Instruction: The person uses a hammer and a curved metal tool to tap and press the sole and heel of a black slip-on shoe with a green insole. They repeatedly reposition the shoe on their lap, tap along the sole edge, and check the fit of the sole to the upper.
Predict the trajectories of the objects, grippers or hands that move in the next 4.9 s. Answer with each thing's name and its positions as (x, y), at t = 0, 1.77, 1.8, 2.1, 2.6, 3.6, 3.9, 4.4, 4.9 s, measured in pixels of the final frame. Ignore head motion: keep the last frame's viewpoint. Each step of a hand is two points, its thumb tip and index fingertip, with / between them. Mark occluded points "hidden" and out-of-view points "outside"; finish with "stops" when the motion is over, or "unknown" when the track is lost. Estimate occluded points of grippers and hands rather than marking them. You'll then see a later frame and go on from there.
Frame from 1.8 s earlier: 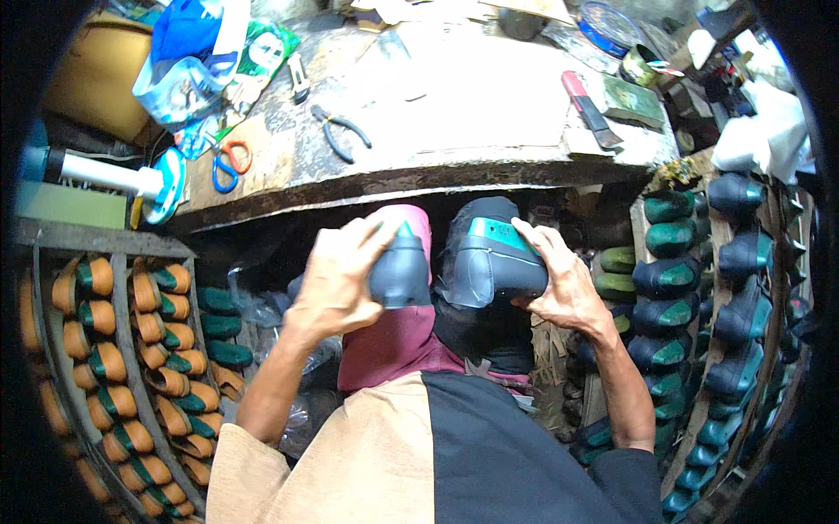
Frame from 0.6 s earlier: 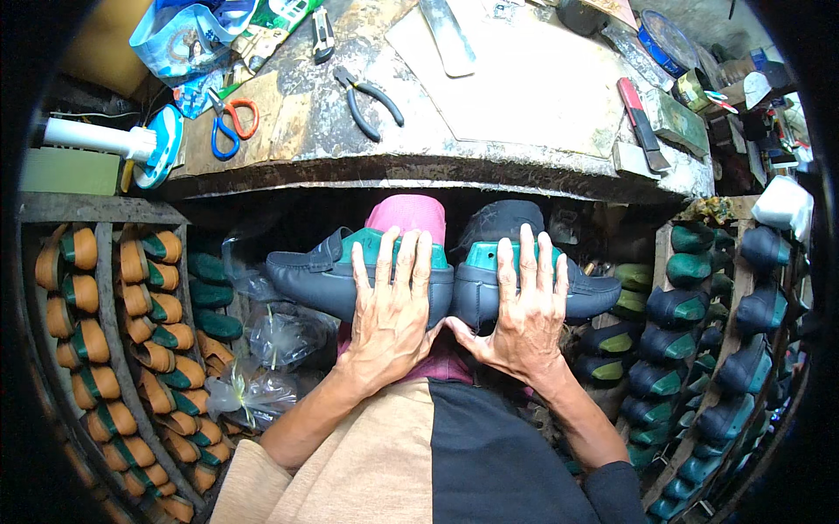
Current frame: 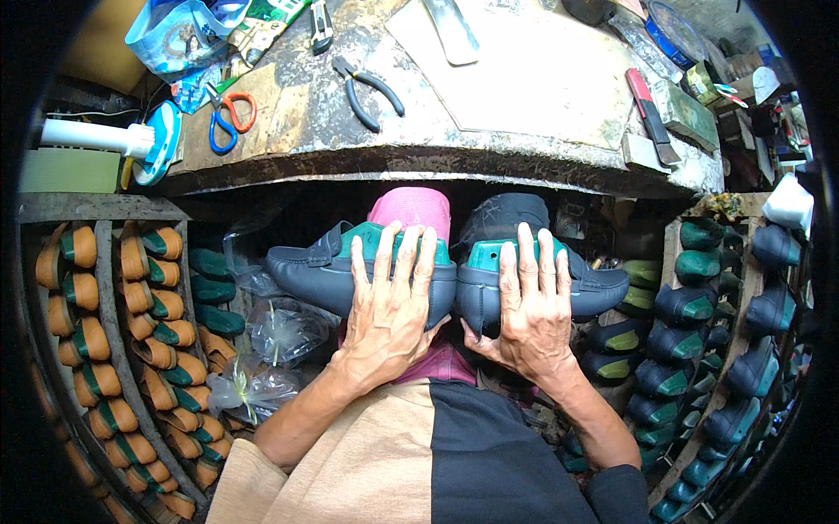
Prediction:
black loafer on green last: hidden (352, 278) (352, 279) (354, 276) (389, 277) (401, 327) (405, 288) (405, 278) (441, 272)
black loafer on green last: (534, 284) (526, 277) (526, 278) (528, 272) (509, 261) (293, 272) (250, 137) (281, 108) (272, 113)
right hand: (467, 323)/(511, 244) (473, 309)/(513, 228) (473, 309)/(514, 229) (477, 298)/(513, 222) (528, 308)/(521, 217) (402, 400)/(315, 419) (436, 368)/(443, 303) (448, 346)/(458, 279) (523, 306)/(490, 264)

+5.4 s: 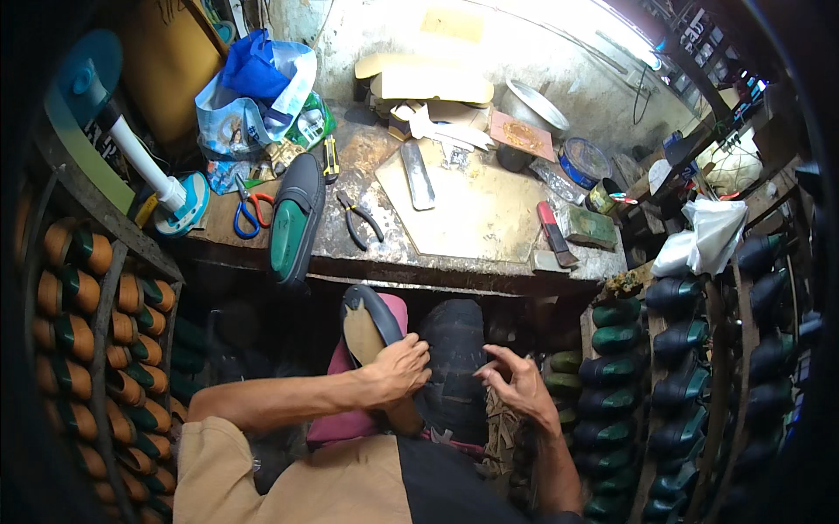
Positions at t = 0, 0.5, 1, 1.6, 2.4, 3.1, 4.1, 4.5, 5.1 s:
black loafer on green last: (376, 343) (384, 340) (401, 340) (416, 331) (396, 337) stops
curved metal hammer-pliers: (442, 436) (451, 440) (532, 294) (486, 215) (502, 315) (498, 312) (487, 310) (489, 334) (504, 325)
left hand: (410, 380)/(425, 368) (364, 368)/(365, 323) (373, 371)/(392, 312) (422, 367)/(446, 294) (434, 353)/(456, 303) (435, 352)/(453, 301) (430, 352)/(450, 300) (426, 361)/(450, 300) (424, 362)/(451, 301)
right hand: (485, 374)/(485, 350) (466, 452)/(472, 451) (507, 318)/(507, 321) (495, 231)/(498, 222) (481, 334)/(480, 339) (475, 334)/(477, 335) (470, 331)/(472, 335) (478, 374)/(472, 372) (476, 361)/(473, 361)

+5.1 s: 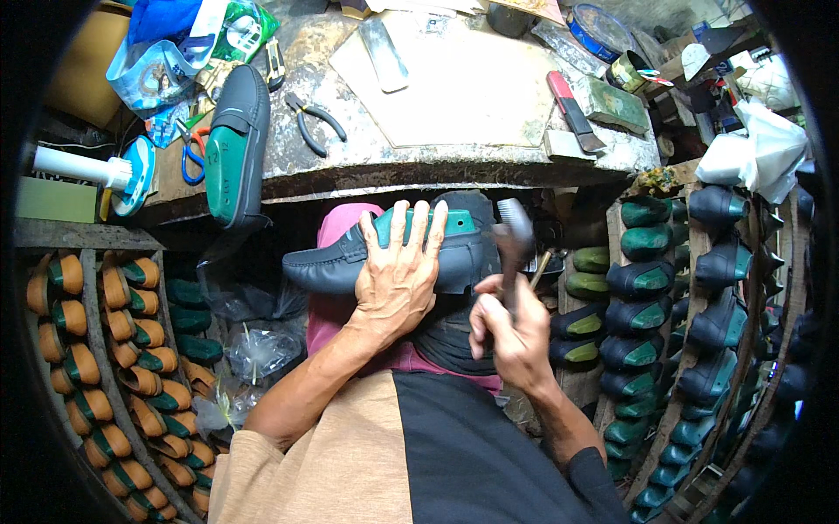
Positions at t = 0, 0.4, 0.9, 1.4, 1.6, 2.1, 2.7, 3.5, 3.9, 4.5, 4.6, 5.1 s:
black loafer on green last: (375, 257) (377, 257) (376, 257) (407, 233) (351, 219) (338, 273) (346, 289) (349, 304) (348, 306) (344, 301) (348, 298) (356, 292)
curved metal hammer-pliers: (513, 249) (498, 250) (485, 281) (533, 269) (562, 190) (492, 91) (476, 101) (362, 276) (359, 277) (359, 267) (364, 288) (365, 264)
left hand: (421, 281)/(443, 204) (423, 279)/(445, 206) (430, 269)/(444, 205) (416, 263)/(428, 176) (382, 279)/(322, 144) (313, 324)/(277, 277) (326, 331)/(301, 272) (346, 353)/(323, 285) (345, 355)/(327, 288) (349, 333)/(299, 254) (346, 332)/(299, 251) (337, 327)/(300, 248)
right hand: (480, 289)/(477, 287) (477, 295)/(478, 292) (486, 309)/(471, 302) (510, 306)/(512, 282) (533, 231)/(539, 214) (496, 110)/(498, 103) (488, 121)/(492, 109) (346, 317)/(343, 316) (345, 320)/(343, 317) (351, 312)/(350, 287) (366, 344)/(364, 333) (354, 356)/(332, 326)

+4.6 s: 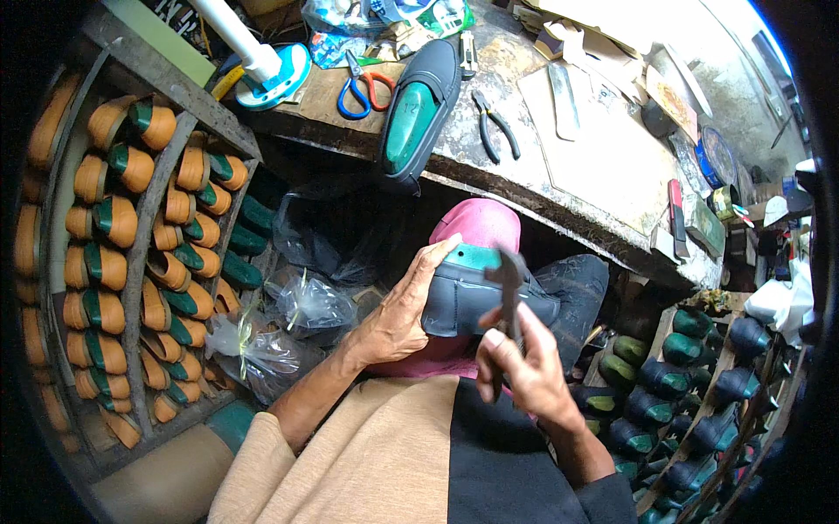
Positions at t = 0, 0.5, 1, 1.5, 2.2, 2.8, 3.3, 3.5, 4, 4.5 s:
black loafer on green last: (478, 293) (482, 291) (493, 294) (485, 292) (539, 309) (524, 315) (526, 323) (522, 321) (494, 342) (499, 280)
curved metal hammer-pliers: (509, 291) (576, 273) (484, 282) (590, 295) hidden hidden hidden hidden (567, 287) (525, 306)
left hand: (453, 322)/(459, 233) (443, 314)/(452, 230) (445, 318)/(453, 232) (447, 318)/(474, 257) (494, 435)/(537, 422) outside (484, 313)/(518, 291) (477, 300)/(515, 261) (431, 285)/(485, 271) (482, 243)/(467, 228)
right hand: (490, 338)/(487, 329) (530, 341)/(521, 310) (483, 322)/(497, 320) (563, 320)/(566, 321) (581, 316)/(541, 301) (564, 321)/(535, 297) (571, 334)/(544, 291) (570, 333)/(543, 282) (544, 311)/(553, 311) (508, 335)/(495, 342)

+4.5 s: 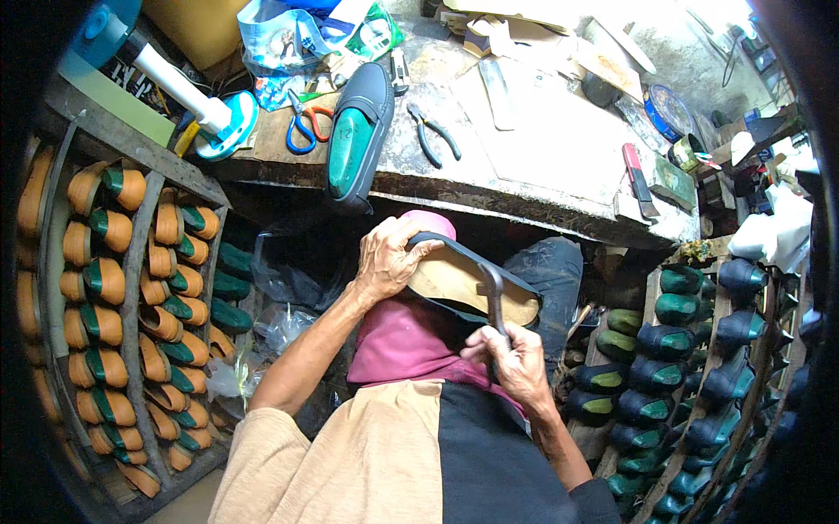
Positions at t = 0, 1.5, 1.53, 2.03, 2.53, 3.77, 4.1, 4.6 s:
black loafer on green last: (465, 279) (464, 297) (464, 299) (467, 298) (474, 286) (478, 300) (477, 295) hidden
curved metal hammer-pliers: (494, 299) (471, 313) (471, 314) (478, 307) (480, 298) (523, 234) (566, 134) (585, 116)
left hand: (441, 246)/(425, 235) (431, 292)/(434, 258) (431, 293)/(435, 260) (437, 292)/(442, 260) (443, 269)/(445, 243) (465, 291)/(441, 260) (468, 287)/(440, 259) unknown
right hand: (483, 330)/(472, 339) (470, 340)/(480, 346) (470, 340)/(480, 347) (473, 335)/(485, 347) (472, 320)/(484, 328) (516, 260)/(530, 274) (566, 157)/(570, 151) (591, 140)/(592, 140)

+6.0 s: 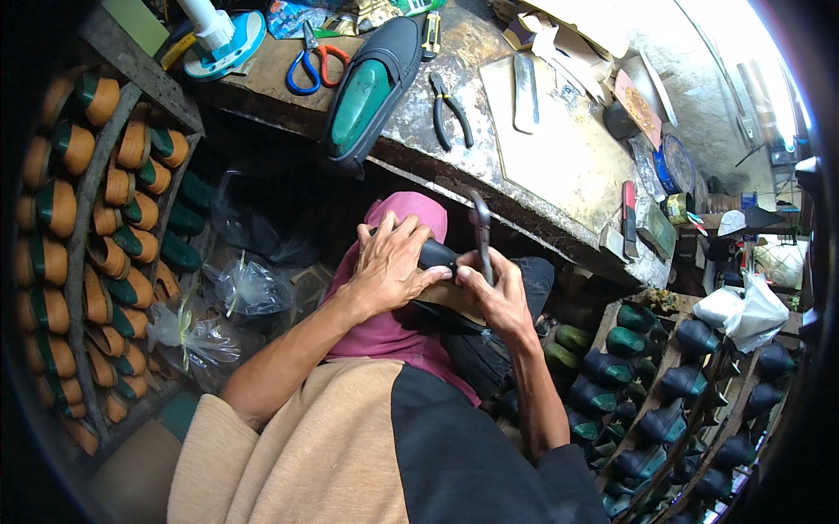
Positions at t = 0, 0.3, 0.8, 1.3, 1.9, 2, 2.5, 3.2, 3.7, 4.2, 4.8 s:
black loafer on green last: (443, 278) (445, 280) (443, 279) (442, 285) (443, 292) (441, 286) (478, 296) (478, 296) (478, 296) (474, 306) (467, 299)
curved metal hammer-pliers: (481, 236) (480, 290) (456, 268) (512, 242) (505, 275) (509, 287) (525, 282) (534, 291) (518, 318) (506, 285) (499, 294)
left hand: (443, 272)/(422, 234) (446, 275)/(423, 234) (439, 274)/(418, 232) (418, 274)/(415, 235) (472, 248)/(460, 205) (470, 254)/(456, 218) outside/(688, 470) outside/(661, 454) (482, 337)/(469, 273) (480, 306)/(463, 248) (472, 296)/(461, 250)
right hand: (459, 270)/(460, 273) (452, 312)/(459, 311) (448, 300)/(456, 299) (497, 267)/(499, 257) (486, 291)/(481, 286) (494, 291)/(476, 289) (504, 283)/(487, 288) (508, 292)/(496, 297) (512, 342)/(526, 346) (513, 316)/(543, 316) (502, 322)/(532, 330)

